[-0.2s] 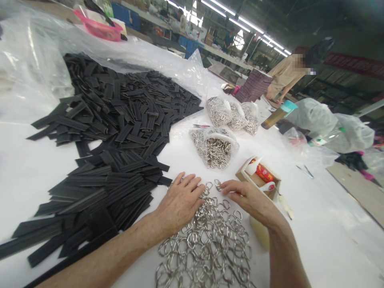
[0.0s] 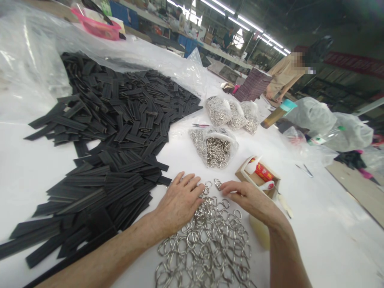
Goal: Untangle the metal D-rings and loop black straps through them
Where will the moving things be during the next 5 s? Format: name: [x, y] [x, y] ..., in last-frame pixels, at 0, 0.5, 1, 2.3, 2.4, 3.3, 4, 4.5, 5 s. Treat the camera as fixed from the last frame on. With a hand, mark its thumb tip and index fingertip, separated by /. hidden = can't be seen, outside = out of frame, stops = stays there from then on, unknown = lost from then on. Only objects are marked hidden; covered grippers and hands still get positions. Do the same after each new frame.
metal D-ring: hidden hidden [215, 167] [212, 173] [213, 174] [212, 174] [211, 193] [211, 193] hidden
metal D-ring: hidden hidden hidden hidden hidden [213, 167] [213, 169] [209, 173] [207, 188]
right hand: [228, 195]/[221, 198] [230, 184]/[223, 186] [223, 178]/[214, 176] [223, 179]/[213, 175] [227, 178]/[218, 175] [220, 181]/[209, 177] [225, 180]/[212, 172] [223, 178]/[211, 172] [218, 190]/[208, 192]

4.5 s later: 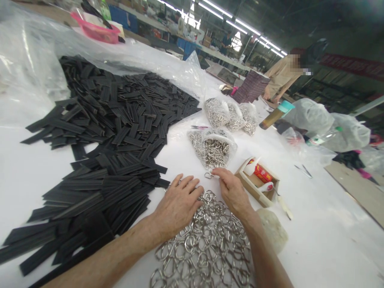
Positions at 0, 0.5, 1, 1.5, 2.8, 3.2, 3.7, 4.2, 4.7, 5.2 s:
pile of metal D-rings: [203, 246] [203, 246] [203, 246] [203, 246] [195, 249] [190, 260] [184, 286] [191, 271] [192, 273] [202, 269]
metal D-ring: [208, 175] [206, 191] [214, 188] [214, 188] hidden hidden hidden hidden hidden hidden
left hand: [201, 201]/[203, 192] [201, 201]/[205, 186] [202, 202]/[206, 193] [204, 201]/[206, 191] [208, 212]/[210, 198] [208, 207]/[211, 203] [202, 207]/[212, 209] [194, 188]/[192, 180] [198, 192]/[201, 189] [215, 217]/[214, 204]
right hand: [222, 180]/[210, 174] [217, 192]/[206, 194] [219, 163]/[213, 153] [229, 177]/[220, 165] [204, 279]/[217, 214] [206, 245]/[204, 220] [193, 248]/[187, 232] [207, 198]/[208, 183] [195, 210]/[189, 214] [218, 190]/[210, 187]

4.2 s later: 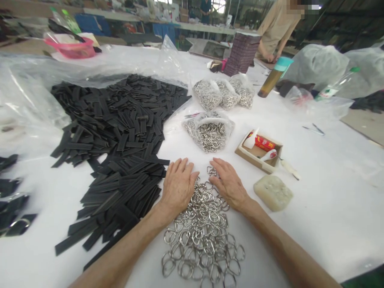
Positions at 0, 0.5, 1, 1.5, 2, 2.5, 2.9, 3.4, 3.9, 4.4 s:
pile of metal D-rings: [202, 234] [198, 235] [200, 228] [200, 232] [195, 222] stops
metal D-ring: hidden hidden hidden [210, 152] [215, 158] [210, 185] hidden hidden hidden hidden
metal D-ring: hidden hidden hidden hidden hidden hidden [216, 150] [215, 159] [216, 161] [209, 174]
left hand: [195, 173]/[194, 166] [197, 175]/[201, 172] [213, 191]/[213, 181] [221, 221]/[211, 214] [210, 191]/[209, 193] [208, 189]/[215, 177] [197, 180]/[207, 169] [196, 186]/[211, 183] [197, 188]/[213, 186] [194, 184]/[210, 175]
right hand: [209, 177]/[208, 165] [199, 190]/[194, 193] [213, 169]/[206, 168] [215, 156]/[207, 158] [221, 162]/[213, 161] [217, 182]/[211, 190] [225, 158]/[214, 149] [225, 161]/[213, 156] [227, 165]/[217, 162] [217, 174]/[206, 174]

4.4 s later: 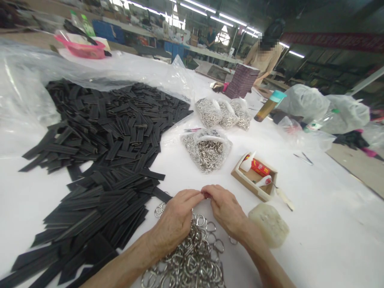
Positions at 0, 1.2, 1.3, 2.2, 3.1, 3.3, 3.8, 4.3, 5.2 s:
metal D-ring: hidden [199, 180] [199, 180] [199, 180] [199, 180] [199, 180] [196, 204] hidden hidden
metal D-ring: hidden hidden hidden hidden hidden hidden hidden [211, 165] [209, 178]
left hand: [188, 207]/[207, 199] [190, 213]/[209, 212] [190, 213]/[209, 209] [206, 214]/[209, 214] [192, 203]/[205, 198] [186, 200]/[200, 188] [189, 203]/[204, 193] [193, 209]/[207, 210] [193, 208]/[207, 209]
right hand: [213, 197]/[202, 197] [220, 188]/[210, 192] [219, 190]/[211, 196] [213, 182]/[205, 187] [208, 198]/[197, 201] [210, 194]/[197, 196] [212, 208]/[201, 216] [219, 172]/[210, 161] [224, 181]/[214, 177]

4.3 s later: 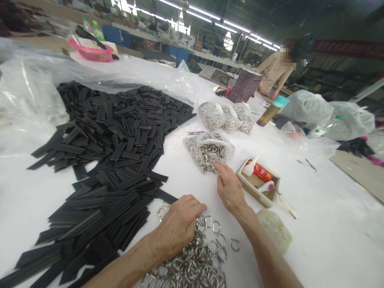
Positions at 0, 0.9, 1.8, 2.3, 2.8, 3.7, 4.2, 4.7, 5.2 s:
metal D-ring: [214, 169] [212, 181] [217, 180] [218, 188] [217, 189] hidden hidden hidden hidden
metal D-ring: hidden hidden hidden [209, 190] [209, 190] [204, 212] hidden hidden hidden
metal D-ring: hidden hidden hidden [211, 181] [211, 181] [211, 181] [212, 184] [212, 197] hidden
left hand: [196, 212]/[209, 214] [195, 211]/[209, 213] [192, 214]/[213, 210] [192, 214]/[211, 212] [193, 212]/[210, 211] [196, 211]/[210, 207] [193, 212]/[210, 212] [193, 212]/[210, 210] [190, 211]/[209, 204]
right hand: [222, 176]/[213, 164] [227, 185]/[217, 180] [225, 187]/[212, 175] [229, 186]/[218, 183] [220, 189]/[211, 184] [217, 217]/[205, 224] [220, 188]/[208, 183] [216, 195]/[203, 191] [219, 191]/[210, 192]

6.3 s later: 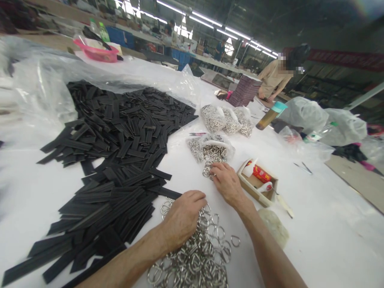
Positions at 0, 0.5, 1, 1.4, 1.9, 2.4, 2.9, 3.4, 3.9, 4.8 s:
metal D-ring: [211, 174] [214, 181] [215, 184] [214, 187] [205, 207] hidden hidden hidden hidden hidden
metal D-ring: hidden hidden hidden hidden hidden [216, 179] [212, 177] [216, 185] [206, 205] [208, 201]
right hand: [216, 176]/[208, 174] [223, 186]/[212, 183] [226, 186]/[216, 183] [217, 184]/[217, 189] [210, 209]/[208, 215] [220, 186]/[212, 182] [221, 188]/[210, 179] [227, 186]/[217, 184] [216, 208]/[208, 213] [227, 185]/[217, 182]

